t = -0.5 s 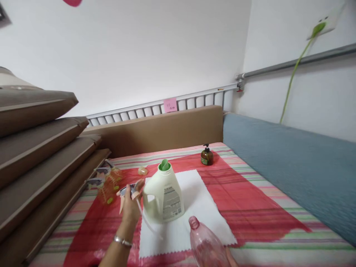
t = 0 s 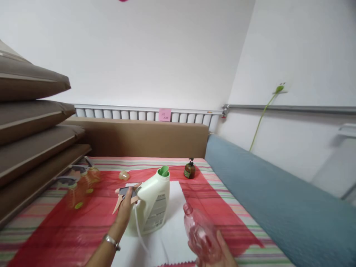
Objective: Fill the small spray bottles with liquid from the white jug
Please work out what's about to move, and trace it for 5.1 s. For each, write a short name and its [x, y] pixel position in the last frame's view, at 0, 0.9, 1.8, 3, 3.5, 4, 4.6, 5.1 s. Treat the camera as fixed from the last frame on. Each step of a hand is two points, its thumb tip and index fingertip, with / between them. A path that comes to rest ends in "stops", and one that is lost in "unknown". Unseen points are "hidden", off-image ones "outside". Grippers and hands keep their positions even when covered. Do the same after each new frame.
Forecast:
white jug with green spout: [152, 202] [173, 198] [173, 200] [163, 202] [150, 201] stops
clear pink bottle: hidden [218, 181] [214, 172] [194, 162] [173, 229] [158, 257] [149, 246] [147, 252]
grey and peach spray head with tube: [127, 194] [156, 184] [157, 186] [145, 190] [118, 193] [72, 198] [114, 211] [106, 209]
left hand: [132, 187]/[138, 188] [160, 182]/[163, 181] [163, 183]/[166, 181] [150, 185]/[153, 183] [122, 186]/[131, 187] [73, 189]/[94, 183] [122, 215]/[135, 205] [110, 214]/[129, 207]

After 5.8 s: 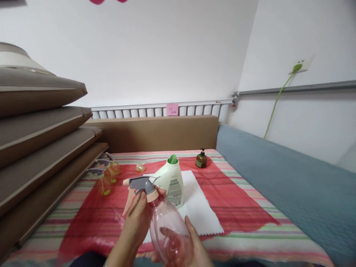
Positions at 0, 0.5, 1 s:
grey and peach spray head with tube: [142, 185] [141, 186] [145, 178]
left hand: [145, 190]/[154, 187] [147, 194]/[144, 183] [143, 185]/[153, 183]

